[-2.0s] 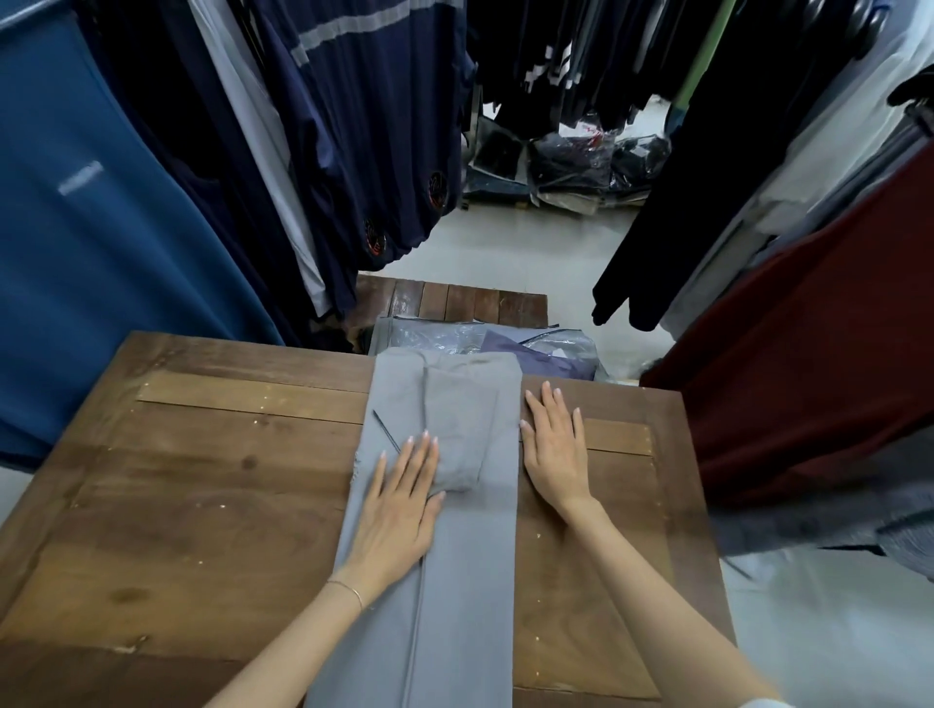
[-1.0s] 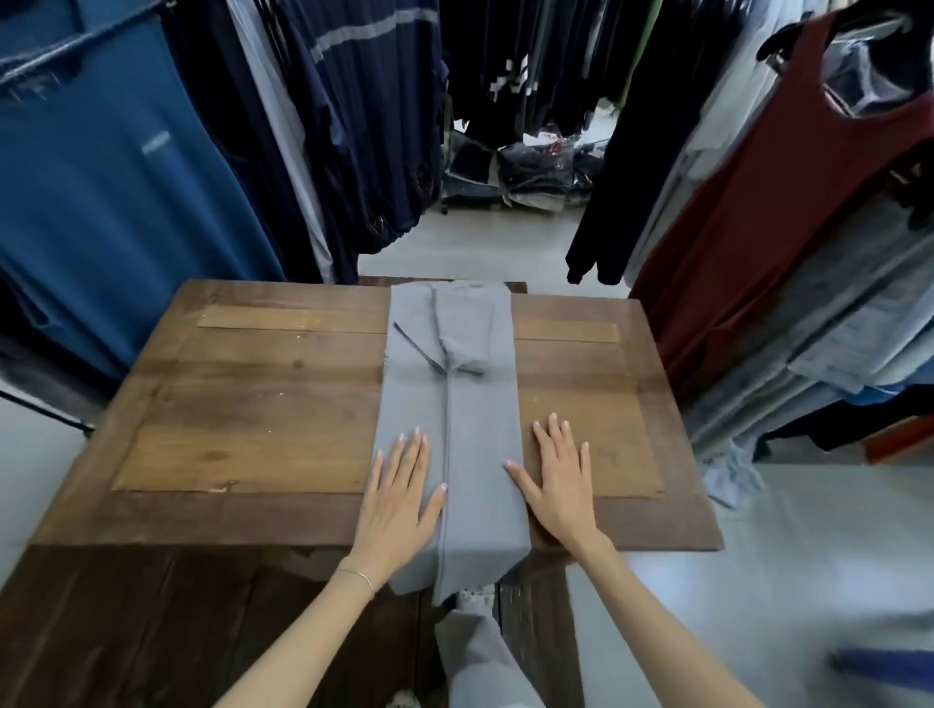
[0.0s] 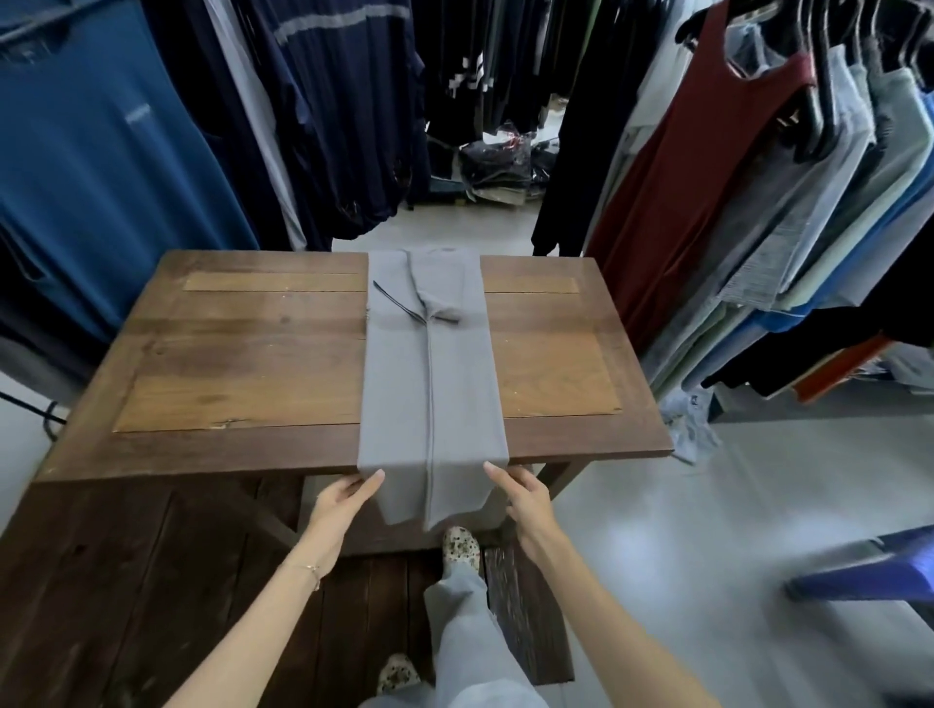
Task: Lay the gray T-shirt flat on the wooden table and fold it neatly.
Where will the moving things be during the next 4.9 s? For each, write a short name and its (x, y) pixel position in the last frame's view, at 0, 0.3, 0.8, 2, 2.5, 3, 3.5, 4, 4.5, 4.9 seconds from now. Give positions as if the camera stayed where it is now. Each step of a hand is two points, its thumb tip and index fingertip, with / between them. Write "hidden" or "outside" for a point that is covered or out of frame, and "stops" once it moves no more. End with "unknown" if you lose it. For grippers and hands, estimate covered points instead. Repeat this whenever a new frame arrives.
gray T-shirt with embossed lettering: (430, 380) (433, 391) (435, 411) (432, 355) (431, 353) (435, 358) stops
left hand: (383, 476)/(378, 473) (385, 497)/(380, 490) (398, 568)/(398, 548) (355, 354)/(394, 367) (364, 438)/(367, 445) (371, 458)/(373, 461) (381, 459)/(382, 468) (379, 388)/(379, 405) (362, 380)/(368, 381) (433, 417)/(428, 388)
right hand: (483, 468)/(490, 467) (477, 485)/(480, 487) (476, 561)/(474, 549) (520, 340)/(496, 376) (497, 415)/(499, 429) (501, 441)/(504, 460) (508, 452)/(515, 469) (499, 381)/(500, 394) (502, 370)/(503, 367) (458, 405)/(459, 389)

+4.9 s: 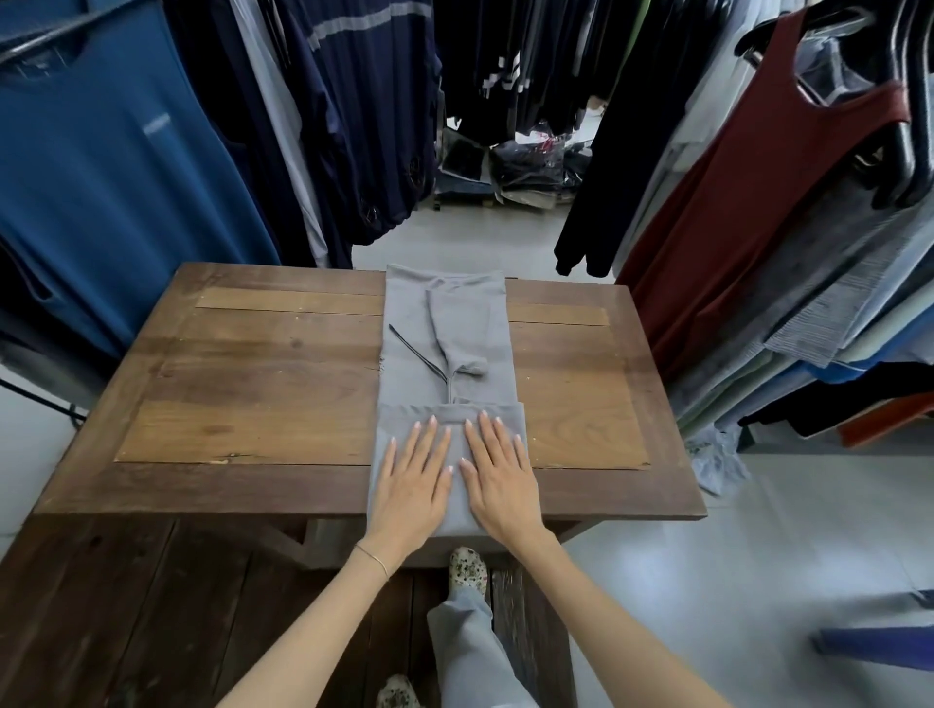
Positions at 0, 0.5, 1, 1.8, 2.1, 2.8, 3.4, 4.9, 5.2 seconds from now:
gray T-shirt with embossed lettering: (448, 401) (448, 401) (448, 401) (436, 420) (436, 438) (438, 407) (427, 425) stops
left hand: (443, 465)/(440, 430) (397, 480)/(403, 432) (372, 546)/(419, 476) (364, 514)/(388, 488) (353, 490)/(371, 488) (376, 408)/(371, 391) (357, 450)/(351, 412) (374, 393)/(361, 365) (374, 392)/(361, 364)
right hand: (470, 453)/(473, 430) (493, 472)/(509, 436) (507, 550)/(492, 488) (526, 522)/(522, 536) (502, 497)/(510, 521) (503, 411)/(508, 435) (497, 435)/(516, 443) (447, 349)/(441, 342) (421, 347)/(417, 312)

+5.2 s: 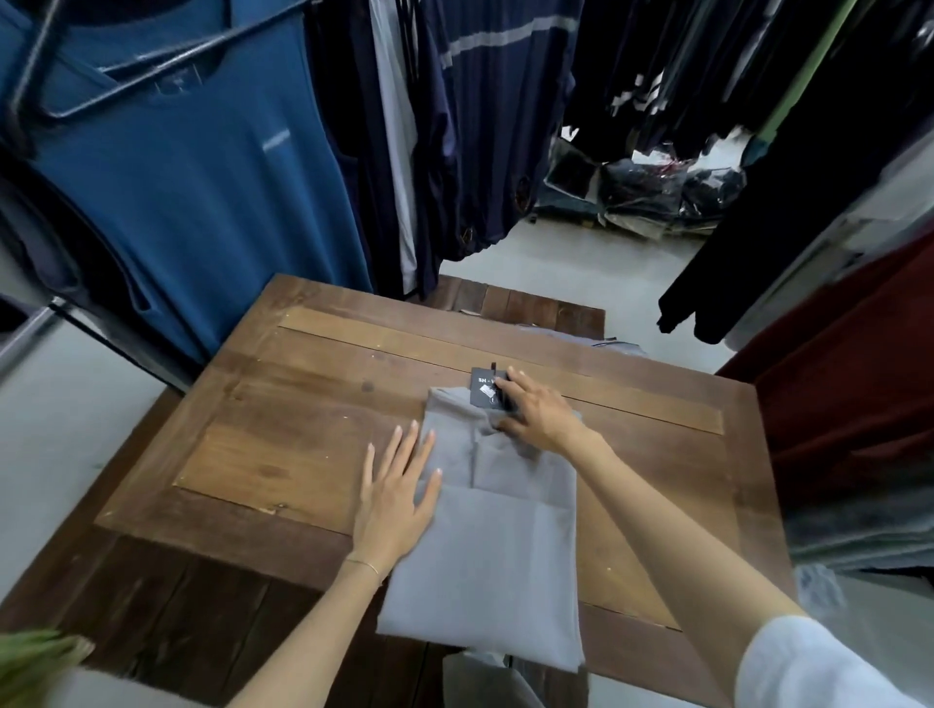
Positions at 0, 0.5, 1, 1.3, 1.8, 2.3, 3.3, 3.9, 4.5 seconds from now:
gray T-shirt with embossed lettering: (489, 523) (489, 523) (489, 523) (489, 523) (489, 523) (481, 544) (493, 471) (501, 467) (501, 472)
left hand: (436, 471)/(428, 430) (435, 471)/(428, 430) (435, 471)/(428, 430) (423, 483)/(421, 441) (401, 643)/(447, 568) (379, 629)/(434, 597) (442, 425)/(431, 403) (445, 424)/(437, 433) (441, 403)/(425, 439)
right hand: (496, 418)/(498, 374) (532, 384)/(525, 385) (520, 501)/(504, 477) (499, 547)/(502, 501) (526, 657)/(522, 587) outside/(520, 624) (555, 452)/(571, 438) (583, 459)/(581, 473) (581, 425)/(582, 442)

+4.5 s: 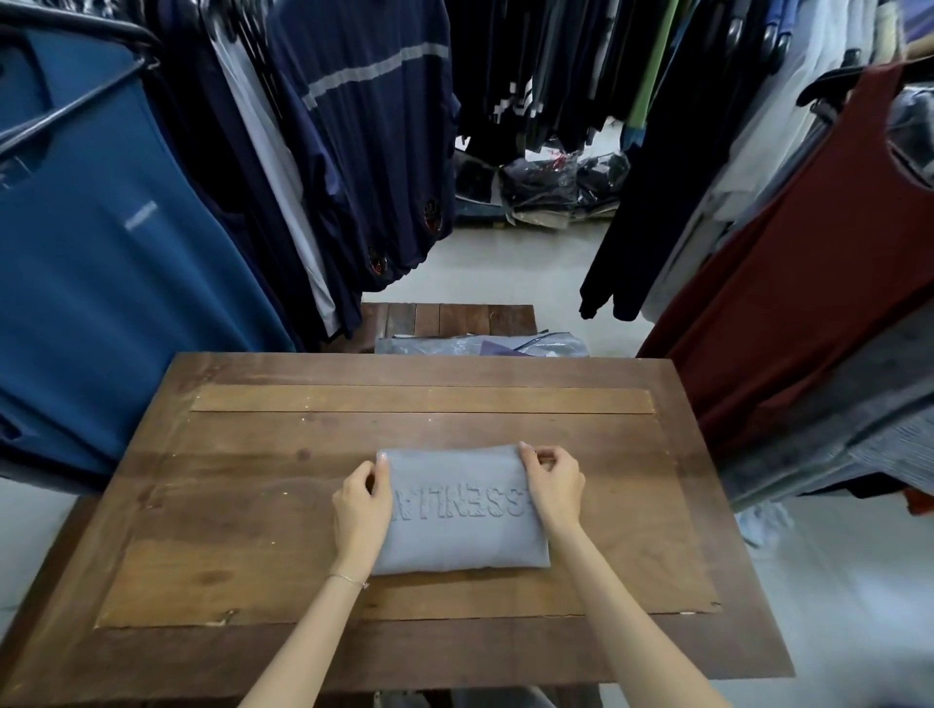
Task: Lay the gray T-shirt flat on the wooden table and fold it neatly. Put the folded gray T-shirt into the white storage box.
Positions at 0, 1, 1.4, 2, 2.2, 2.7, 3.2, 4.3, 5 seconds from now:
gray T-shirt with embossed lettering: (458, 509) (447, 501) (448, 502) (448, 502) (449, 500) (448, 504) (510, 523) outside hidden
left hand: (383, 456)/(373, 498) (366, 449)/(365, 483) (447, 478)/(448, 455) (393, 488)/(365, 460) (388, 500)/(357, 487) (404, 498)/(402, 483) (461, 495)/(468, 486) outside unknown
right hand: (525, 441)/(530, 456) (518, 435)/(526, 460) (455, 482)/(455, 454) (510, 470)/(517, 449) (498, 475)/(534, 467) (491, 487)/(505, 492) (587, 522)/(576, 522) unknown

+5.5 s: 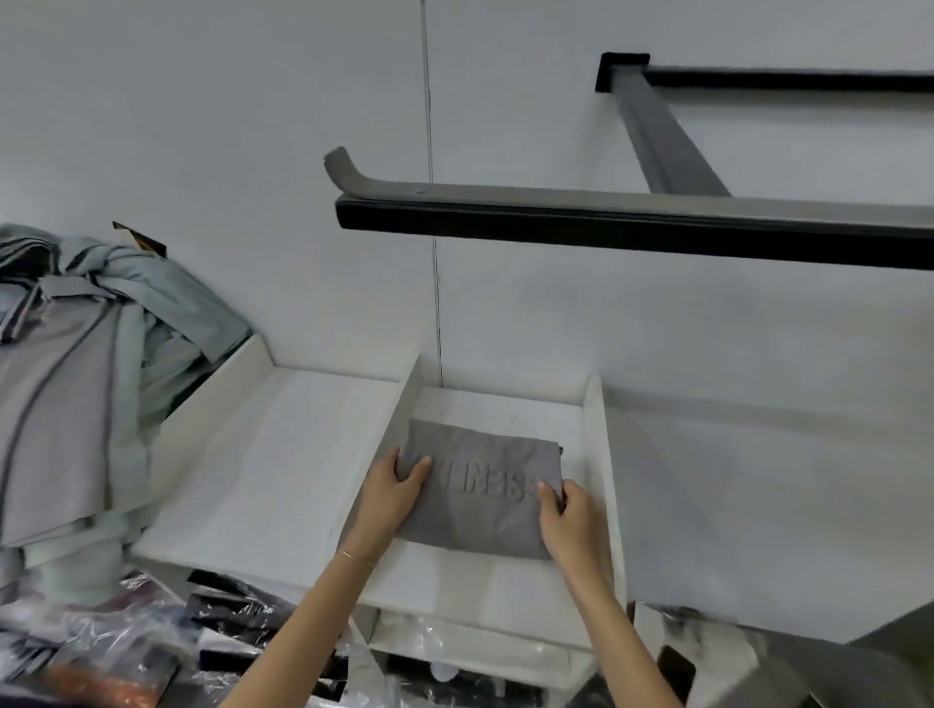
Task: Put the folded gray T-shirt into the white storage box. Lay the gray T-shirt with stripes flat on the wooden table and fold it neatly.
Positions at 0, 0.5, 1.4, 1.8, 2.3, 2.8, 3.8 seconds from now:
gray T-shirt with black stripes: (51, 401) (51, 401) (51, 401) (51, 401) (51, 401) (51, 401) (31, 410)
left hand: (429, 457)/(423, 472) (446, 449)/(436, 427) (482, 463)/(473, 432) (484, 477)/(492, 439) (285, 380)/(285, 342) outside (30, 362)/(31, 377)
right hand: (543, 483)/(545, 510) (538, 470)/(549, 454) (490, 459)/(500, 425) (487, 466)/(499, 435) (349, 376)/(349, 357) (46, 367)/(56, 361) (53, 329)/(68, 335)

